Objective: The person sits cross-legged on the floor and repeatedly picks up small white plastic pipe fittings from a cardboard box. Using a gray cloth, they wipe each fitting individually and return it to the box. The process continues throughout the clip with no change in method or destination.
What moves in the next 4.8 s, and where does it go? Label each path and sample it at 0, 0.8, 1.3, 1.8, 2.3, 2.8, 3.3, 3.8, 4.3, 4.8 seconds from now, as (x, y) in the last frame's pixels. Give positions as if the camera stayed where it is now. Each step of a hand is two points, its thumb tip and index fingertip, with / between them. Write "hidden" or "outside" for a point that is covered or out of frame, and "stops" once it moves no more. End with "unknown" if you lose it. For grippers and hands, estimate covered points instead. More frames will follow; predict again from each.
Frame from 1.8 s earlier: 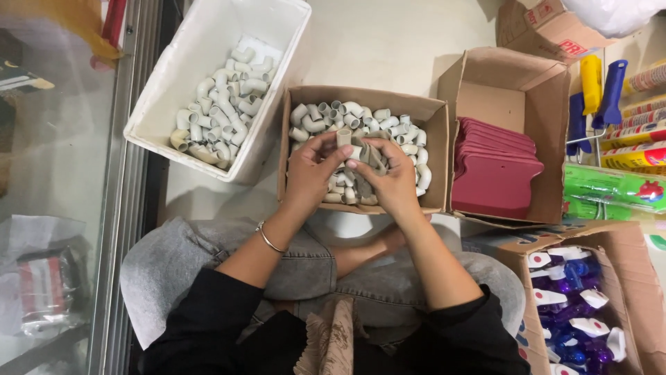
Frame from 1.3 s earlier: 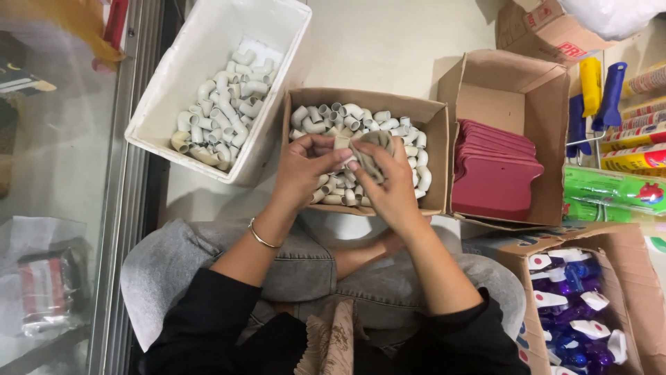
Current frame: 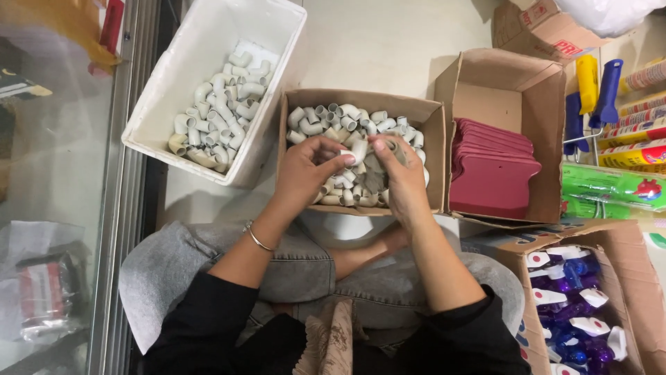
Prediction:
gray cloth: (379, 167) (396, 154) (389, 161) (381, 168) (358, 166) (377, 178) (384, 173) (368, 147) (362, 180) (391, 184)
white plastic elbow fitting: (355, 153) (313, 130) hidden hidden hidden hidden hidden hidden hidden hidden
white plastic elbow fitting: hidden hidden hidden (349, 161) (339, 157) (355, 167) (356, 144) (347, 152) (349, 153) (242, 107)
left hand: (354, 160)/(346, 149) (304, 127)/(315, 143) (314, 132)/(325, 137) (355, 160)/(349, 149) (340, 145)/(339, 153) (362, 170)/(353, 150) (353, 162)/(353, 145) (353, 162)/(341, 151) (353, 145)/(350, 137) (236, 117)/(273, 106)
right hand: (372, 142)/(372, 137) (370, 153)/(384, 151) (369, 197)/(378, 188) (377, 140)/(376, 139) (346, 171)/(348, 163) (362, 160)/(354, 163) (392, 129)/(372, 159) (350, 161)/(343, 138) (353, 167)/(351, 154) (370, 166)/(374, 165)

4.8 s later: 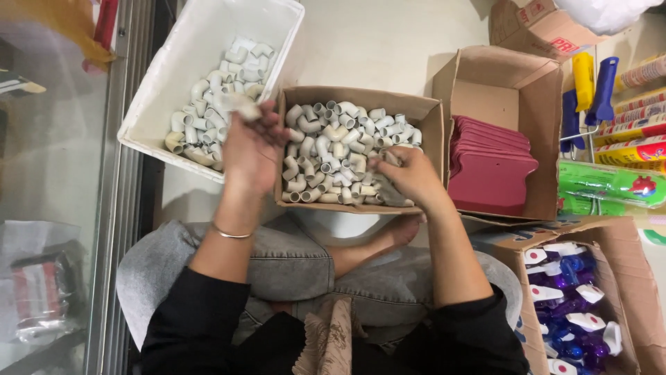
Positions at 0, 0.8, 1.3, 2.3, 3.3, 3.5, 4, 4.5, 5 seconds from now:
gray cloth: (390, 182) (400, 177) (384, 166) (367, 144) (377, 167) (376, 167) (371, 175) (389, 154) (385, 164)
white plastic elbow fitting: hidden hidden (358, 161) (341, 158) (337, 142) (361, 158) (350, 142) (326, 135) hidden
left hand: (235, 116)/(272, 104) (349, 159)/(348, 158) (359, 165)/(362, 163) (351, 166)/(340, 149) (335, 141)/(336, 130) (356, 155)/(359, 146) (351, 152)/(344, 130) (320, 128)/(325, 126) (278, 114)/(297, 115)
right hand: (369, 165)/(373, 164) (406, 174)/(405, 163) (377, 139)/(376, 124) (353, 154)/(344, 134) (352, 161)/(367, 153) (352, 166)/(355, 133) (358, 155)/(362, 150) (378, 145)/(381, 151) (386, 187)/(390, 186)

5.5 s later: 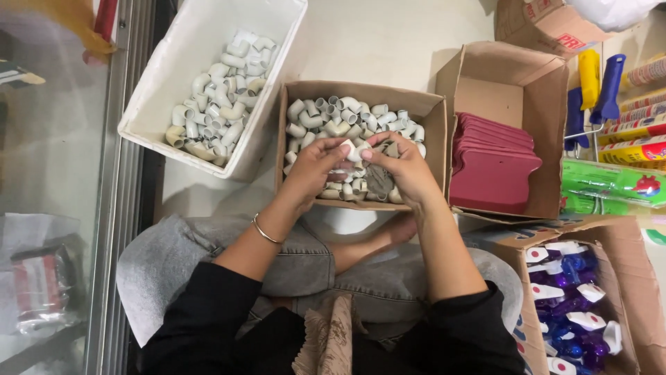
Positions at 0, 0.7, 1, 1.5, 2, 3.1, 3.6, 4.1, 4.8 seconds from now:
gray cloth: (380, 172) (361, 148) (378, 148) (372, 170) (369, 169) (403, 161) (392, 160) (382, 160) (370, 175)
white plastic elbow fitting: (355, 151) (332, 125) (356, 144) (357, 153) (357, 143) (350, 150) hidden hidden hidden
left hand: (349, 147)/(346, 140) (316, 124)/(326, 138) (347, 138)/(346, 136) (364, 160)/(355, 141) (351, 147)/(345, 133) (334, 136)/(339, 136) (267, 102)/(286, 102) (355, 159)/(350, 150) (367, 165)/(361, 145)
right hand: (360, 154)/(366, 142) (342, 153)/(333, 137) (378, 140)/(374, 118) (366, 144)/(366, 144) (378, 139)/(364, 132) (376, 154)/(386, 158) (379, 181)/(400, 176) (358, 167)/(362, 150) (373, 149)/(354, 144)

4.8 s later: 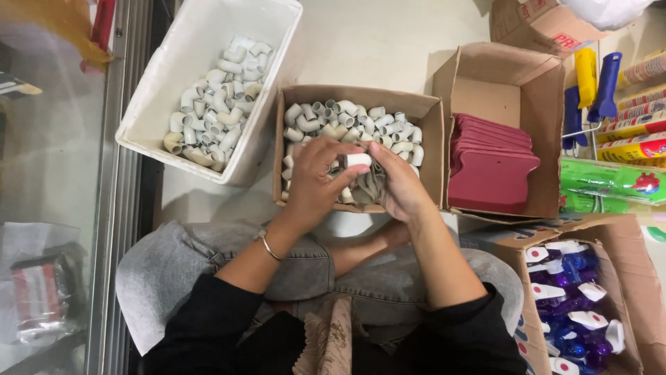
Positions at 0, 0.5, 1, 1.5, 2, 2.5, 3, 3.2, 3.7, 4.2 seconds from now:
gray cloth: (369, 179) (374, 163) (371, 167) (388, 165) (397, 155) (384, 157) (372, 158) (364, 154) (355, 153) (364, 161)
white plastic elbow fitting: (357, 160) (349, 146) (353, 147) (350, 151) (327, 130) (177, 122) stops
white plastic elbow fitting: hidden hidden hidden hidden hidden hidden (338, 156) (344, 159) (338, 157) (328, 135)
left hand: (367, 169)/(360, 149) (360, 159)/(354, 152) (355, 157)/(345, 138) (355, 159)/(352, 133) (334, 147)/(326, 133) (279, 120)/(297, 124) (344, 149)/(338, 139) (354, 159)/(341, 139) (335, 146)/(322, 139) (312, 128)/(309, 123)
right hand: (373, 153)/(354, 148) (348, 161)/(365, 157) (348, 164)/(359, 145) (358, 169)/(368, 157) (372, 172)/(370, 156) (363, 189)/(359, 161) (358, 169)/(357, 139) (374, 142)/(361, 126) (343, 164)/(345, 139) (360, 151)/(351, 140)

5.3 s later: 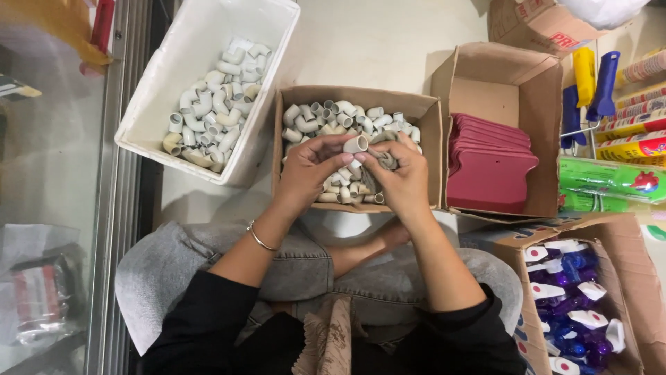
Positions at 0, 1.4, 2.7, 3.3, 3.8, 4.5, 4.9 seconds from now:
gray cloth: (383, 156) (367, 139) (371, 179) (373, 167) (383, 154) (391, 148) (339, 177)
white plastic elbow fitting: (355, 146) (345, 155) (352, 155) (350, 150) (357, 149) (302, 114) hidden
left hand: (358, 160)/(353, 133) (356, 162)/(344, 148) (349, 147)/(342, 141) (341, 145)/(344, 135) (355, 158)/(351, 136) (299, 129)/(287, 106) (297, 122)/(291, 110)
right hand: (356, 156)/(366, 147) (355, 150)/(347, 128) (359, 161)/(355, 152) (336, 173)/(358, 156) (352, 158)/(366, 140) (377, 141)/(379, 141) (336, 185)/(328, 156)

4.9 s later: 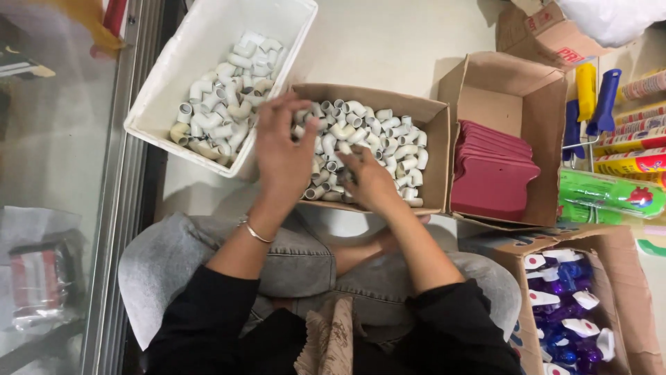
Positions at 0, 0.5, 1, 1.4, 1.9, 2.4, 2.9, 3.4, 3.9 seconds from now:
gray cloth: (348, 177) (398, 163) (386, 169) (397, 162) (402, 159) (393, 164) (387, 141) (382, 153) (379, 163)
white plastic elbow fitting: hidden (361, 147) (377, 160) (374, 149) (357, 135) (371, 150) (358, 154) hidden hidden
left hand: (315, 120)/(310, 108) (356, 147)/(352, 142) (379, 168)/(376, 152) (364, 152)/(356, 137) (355, 146)/(352, 124) (370, 162)/(364, 142) (365, 164)/(359, 144) (242, 100)/(268, 99) (345, 149)/(350, 154)
right hand: (344, 185)/(338, 156) (392, 152)/(389, 133) (389, 140)/(377, 141) (365, 172)/(381, 148) (375, 154)/(384, 139) (371, 163)/(381, 146) (372, 154)/(363, 143) (392, 174)/(389, 160) (359, 172)/(362, 140)

